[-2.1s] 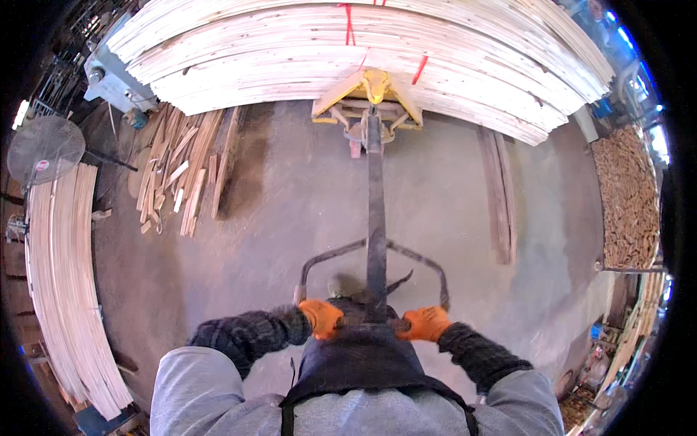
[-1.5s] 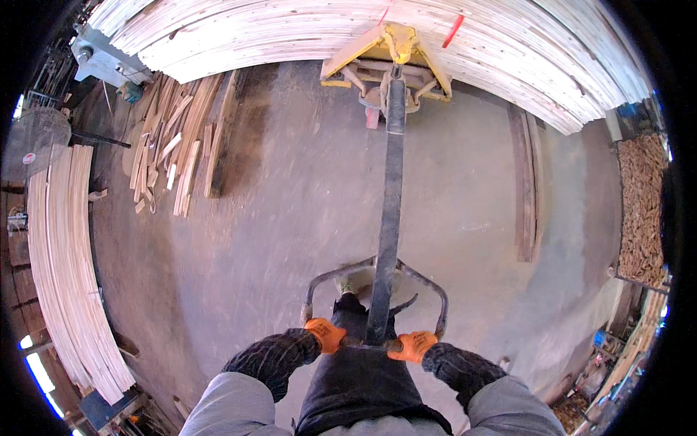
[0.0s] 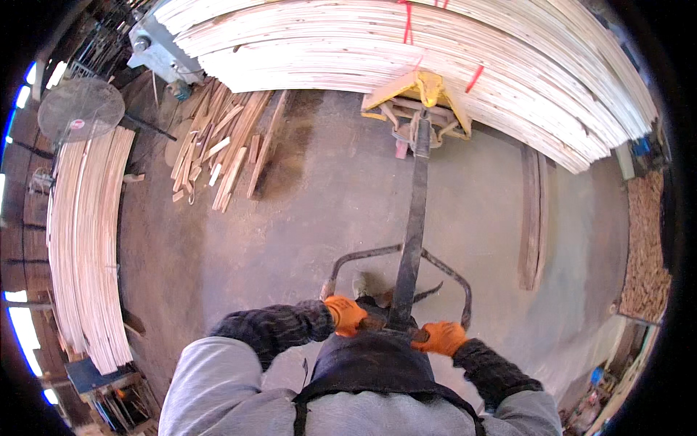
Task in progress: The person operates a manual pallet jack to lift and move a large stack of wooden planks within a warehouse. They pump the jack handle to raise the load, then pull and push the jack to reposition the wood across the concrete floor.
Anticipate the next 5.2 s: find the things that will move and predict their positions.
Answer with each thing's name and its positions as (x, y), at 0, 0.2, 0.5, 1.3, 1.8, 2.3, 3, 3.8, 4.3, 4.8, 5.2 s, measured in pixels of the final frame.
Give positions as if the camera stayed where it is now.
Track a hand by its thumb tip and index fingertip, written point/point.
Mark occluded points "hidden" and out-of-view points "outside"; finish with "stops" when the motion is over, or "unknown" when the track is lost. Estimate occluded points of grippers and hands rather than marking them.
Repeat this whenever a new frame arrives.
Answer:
yellow manual pallet jack: (423, 135) (421, 138) (423, 135) (421, 140) (422, 138) (422, 135) (426, 133) (421, 136) (421, 135) (411, 209) (402, 241)
large stack of pale planks with red straps: (408, 49) (408, 53) (415, 64) (408, 56) (410, 50) (408, 43) (437, 22) (428, 55) (430, 23) (421, 90) (394, 131)
left hand: (351, 331)/(353, 322) (351, 338)/(355, 330) (354, 334)/(356, 327) (352, 336)/(355, 328) (354, 333)/(356, 325) (355, 333)/(359, 327) (352, 331)/(350, 323) (347, 335)/(349, 327) (356, 317)/(354, 307) (357, 298)/(358, 287) (363, 299)/(363, 290)
right hand: (411, 346)/(425, 337) (404, 351)/(418, 344) (399, 345)/(412, 339) (402, 348)/(417, 340) (403, 344)/(415, 337) (405, 347)/(422, 340) (404, 343)/(413, 333) (391, 345)/(401, 339) (400, 337)/(411, 328) (412, 322)/(426, 311) (423, 326)/(434, 321)

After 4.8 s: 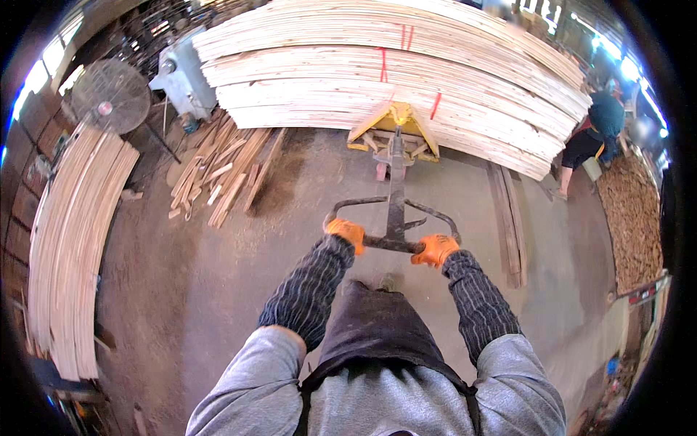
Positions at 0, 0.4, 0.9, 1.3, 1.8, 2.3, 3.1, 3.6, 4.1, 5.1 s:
yellow manual pallet jack: (396, 155) (393, 168) (392, 163) (401, 160) (420, 146) (437, 127) (452, 118) (467, 133) (473, 147) (434, 158)
large stack of pale planks with red straps: (394, 71) (382, 78) (378, 63) (389, 55) (415, 36) (427, 19) (440, 10) (453, 11) (463, 16) (410, 12)
left hand: (357, 248)/(357, 241) (363, 244)/(363, 238) (367, 249)/(366, 244) (365, 253)/(364, 247) (377, 252)/(374, 242) (391, 246)/(384, 236) (409, 249)/(399, 238) (422, 266)/(411, 257) (424, 284)/(413, 269) (402, 296)/(395, 282)
right hand: (412, 263)/(423, 258) (424, 259)/(433, 257) (429, 265)/(438, 261) (433, 268)/(440, 263) (456, 266)/(461, 261) (482, 260)/(486, 256) (503, 261)/(504, 256) (514, 278)/(513, 270) (519, 291)/(516, 279) (508, 305)/(511, 297)

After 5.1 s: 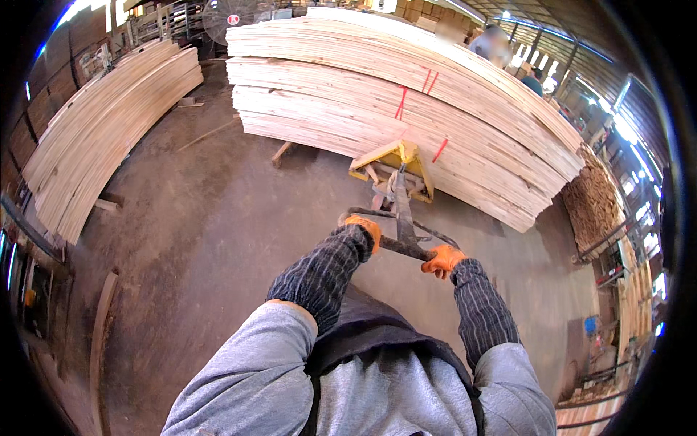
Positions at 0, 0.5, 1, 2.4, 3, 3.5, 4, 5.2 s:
yellow manual pallet jack: (399, 183) (402, 190) (410, 198) (418, 226) (420, 239) (410, 246) (358, 258) (365, 336)
large stack of pale planks with red straps: (408, 102) (414, 105) (424, 113) (454, 148) (455, 156) (447, 157) (364, 137) (376, 242)
left hand: (368, 248)/(366, 243) (369, 256)/(365, 249) (375, 262)/(372, 255) (354, 282)/(348, 277) (342, 269)/(336, 272) (339, 297)/(333, 293) (307, 327)/(309, 318) (322, 389)/(320, 382)
right hand: (426, 270)/(431, 269) (427, 276)/(433, 273) (429, 285)/(435, 282) (404, 307)/(411, 303) (404, 310)/(409, 306) (397, 326)/(405, 323) (370, 367)/(384, 360) (384, 410)/(397, 399)

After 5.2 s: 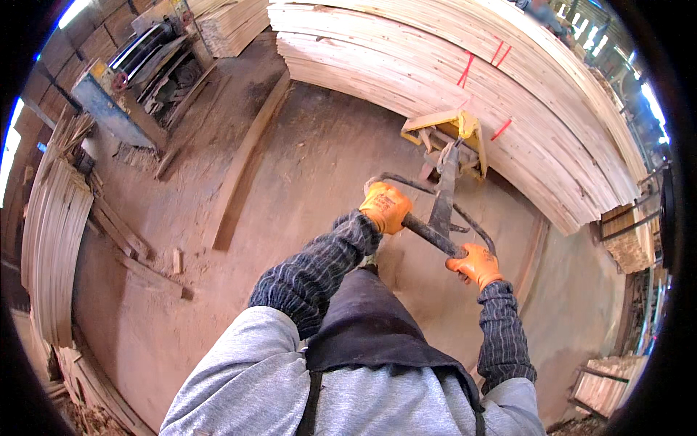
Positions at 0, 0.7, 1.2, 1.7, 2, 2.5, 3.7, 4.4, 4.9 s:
yellow manual pallet jack: (450, 159) (498, 203) (553, 273) (560, 251) (591, 278) (615, 329) (612, 336) (628, 331) hidden
large stack of pale planks with red straps: (468, 74) (532, 124) (614, 189) (616, 157) (645, 186) hidden hidden hidden (444, 46)
left hand: (401, 222)/(400, 215) (411, 289)/(406, 283) (383, 378)/(379, 376) (433, 382)/(428, 378) (490, 410)/(487, 412) (549, 414)/(547, 416) (576, 400)/(576, 401) (590, 399)/(599, 392) (601, 393)/(620, 381)
right hand: (451, 262)/(460, 260) (459, 332)/(461, 309) (459, 417)/(453, 403) (506, 405)/(494, 394) (546, 405)/(534, 398) (587, 387)/(578, 386) (596, 350)/(590, 336) (613, 345)/(608, 337) (631, 357)/(636, 340)

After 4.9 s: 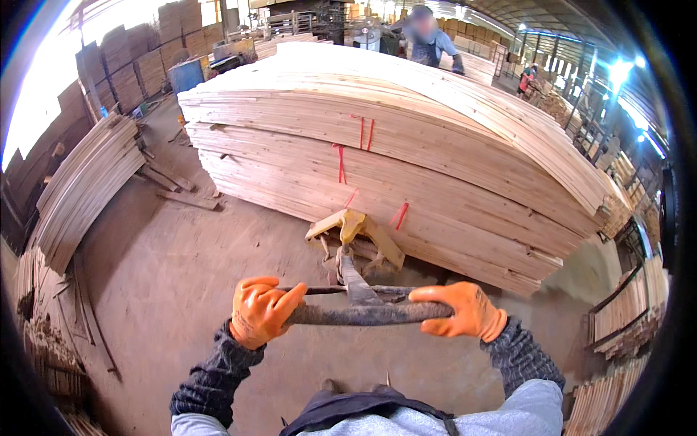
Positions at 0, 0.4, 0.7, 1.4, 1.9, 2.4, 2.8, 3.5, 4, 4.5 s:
yellow manual pallet jack: (348, 253) (330, 236) (319, 226) (343, 153) (324, 168) (371, 262) stops
left hand: (294, 313)/(303, 290) (262, 215)/(273, 185) (261, 172)/(266, 152) (298, 99)/(297, 89) (307, 105)/(302, 81) (161, 100)/(159, 78) (130, 106)/(135, 93) (145, 152)/(150, 149) (131, 194)/(130, 197) (152, 154)/(155, 152)
right hand: (425, 330)/(420, 297) (385, 232)/(388, 208) (364, 188)/(369, 176) (395, 94)/(394, 95) (417, 91)/(418, 89) (223, 65)/(218, 49) (179, 81)/(171, 76) (179, 124)/(172, 128) (166, 142)/(169, 148) (177, 115)/(177, 116)

